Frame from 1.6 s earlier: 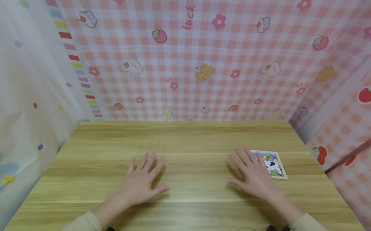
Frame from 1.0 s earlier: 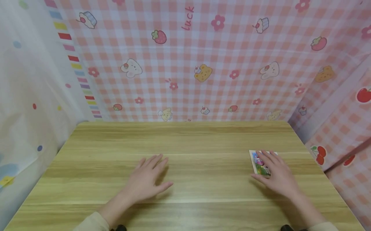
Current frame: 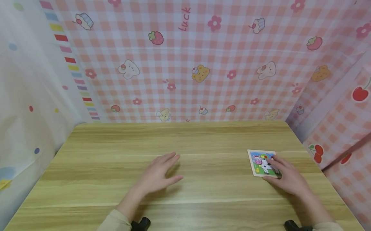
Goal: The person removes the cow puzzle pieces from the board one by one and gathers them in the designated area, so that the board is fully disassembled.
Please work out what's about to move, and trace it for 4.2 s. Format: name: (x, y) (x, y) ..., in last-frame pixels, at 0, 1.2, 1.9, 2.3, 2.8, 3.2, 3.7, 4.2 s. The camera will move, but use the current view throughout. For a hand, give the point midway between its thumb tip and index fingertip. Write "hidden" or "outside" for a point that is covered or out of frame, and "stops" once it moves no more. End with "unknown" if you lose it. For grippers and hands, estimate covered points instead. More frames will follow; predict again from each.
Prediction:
wooden cow puzzle board: (265, 164) (212, 166) (189, 168) (186, 170) stops
blue puzzle piece with cow's head top: (255, 155) (203, 158) (181, 160) stops
blue puzzle piece with yellow and red motif: (263, 156) (211, 159) (189, 160) (186, 162) stops
blue puzzle piece with cow's tail: (271, 156) (218, 157) (196, 159) (193, 160) (192, 160) hidden hidden hidden
left hand: (180, 163) (187, 168) (175, 170) (174, 171) stops
right hand: (261, 166) (214, 169) (193, 171) (190, 172) (189, 171) (184, 163) (177, 160) (175, 160)

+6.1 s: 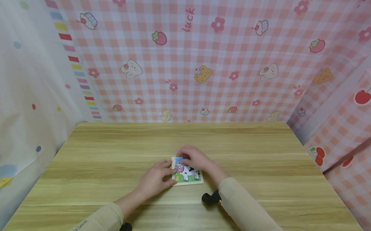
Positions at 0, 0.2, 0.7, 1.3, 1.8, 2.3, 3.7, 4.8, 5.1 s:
blue puzzle piece with cow's head top: (179, 160) (180, 160) (198, 158) (224, 156) (232, 156) (238, 152) (244, 150) stops
right hand: (178, 158) (179, 157) (197, 155) (221, 153) (229, 151) (235, 148) (244, 141) (216, 151) (203, 156)

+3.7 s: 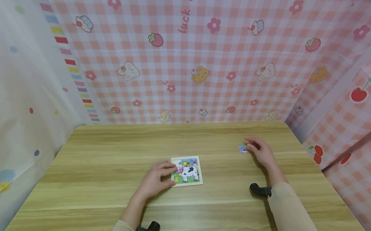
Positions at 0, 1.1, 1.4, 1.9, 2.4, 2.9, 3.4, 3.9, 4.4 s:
right hand: (243, 140) (215, 151) (201, 157) (190, 160) (184, 161) (180, 163) (180, 163) (180, 163) (180, 159)

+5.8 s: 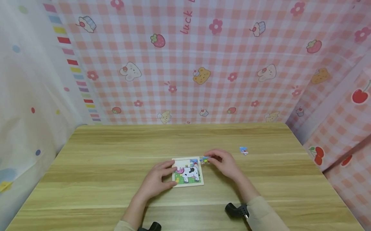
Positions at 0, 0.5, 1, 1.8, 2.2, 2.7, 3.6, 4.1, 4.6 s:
blue puzzle piece with yellow and red motif: (205, 160) (231, 159) (249, 156) (255, 153) stops
right hand: (204, 156) (230, 154) (248, 152) (253, 148) (253, 146) (252, 145) (252, 146) (255, 145) (250, 147)

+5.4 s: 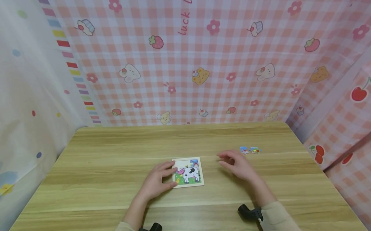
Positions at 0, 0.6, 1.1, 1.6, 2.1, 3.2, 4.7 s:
blue puzzle piece with cow's tail: (195, 163) (195, 163) (195, 163) (195, 164) (195, 163) (195, 162) (233, 158)
right hand: (217, 158) (198, 163) (192, 165) (191, 166) (191, 165) (190, 161) (228, 154)

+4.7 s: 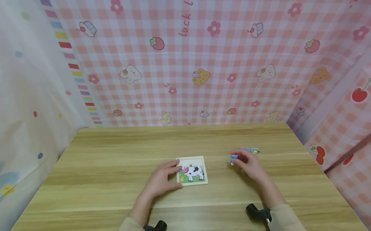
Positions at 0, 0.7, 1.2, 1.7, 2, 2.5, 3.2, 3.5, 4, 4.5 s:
wooden cow puzzle board: (192, 171) (199, 169) (202, 168) hidden hidden hidden hidden hidden (202, 168) (202, 168)
blue puzzle piece with cow's tail: (234, 158) (261, 156) (268, 153) stops
left hand: (182, 173) (189, 171) (191, 170) unknown
right hand: (228, 155) (256, 152) (262, 148) (263, 146) (261, 146) (261, 146) (264, 144) (267, 145) (260, 148) (239, 153)

